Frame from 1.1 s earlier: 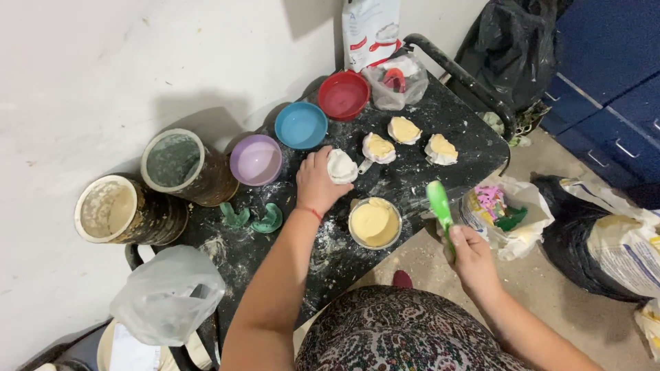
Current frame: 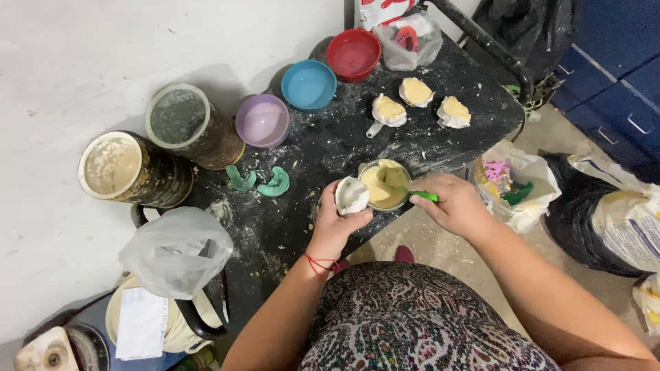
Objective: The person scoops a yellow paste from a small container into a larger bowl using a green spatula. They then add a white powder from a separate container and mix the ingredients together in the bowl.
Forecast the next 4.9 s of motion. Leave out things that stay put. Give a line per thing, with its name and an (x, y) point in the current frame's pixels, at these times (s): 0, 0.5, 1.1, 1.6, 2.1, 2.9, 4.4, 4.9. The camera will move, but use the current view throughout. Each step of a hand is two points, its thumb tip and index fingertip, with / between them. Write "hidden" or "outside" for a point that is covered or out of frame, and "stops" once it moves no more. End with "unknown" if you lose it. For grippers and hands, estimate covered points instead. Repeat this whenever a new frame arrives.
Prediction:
green spatula: (412, 192) (416, 194) (427, 202) (417, 184) (415, 199) (429, 202) (413, 186) (413, 183)
white dental impression mold: (352, 196) (344, 194) (373, 191) (345, 189) (347, 194) (372, 192) (374, 208) (377, 208)
left hand: (371, 214)/(343, 183) (368, 213)/(332, 179) (391, 216)/(355, 168) (368, 209)/(328, 173) (365, 208)/(340, 184) (391, 214)/(354, 168) (394, 227)/(356, 185) (394, 227)/(357, 184)
right hand: (410, 196)/(408, 189) (439, 186)/(428, 188) (430, 212)/(428, 201) (421, 187)/(418, 184) (436, 191)/(427, 188) (435, 214)/(433, 202) (420, 177)/(418, 174) (421, 179)/(423, 176)

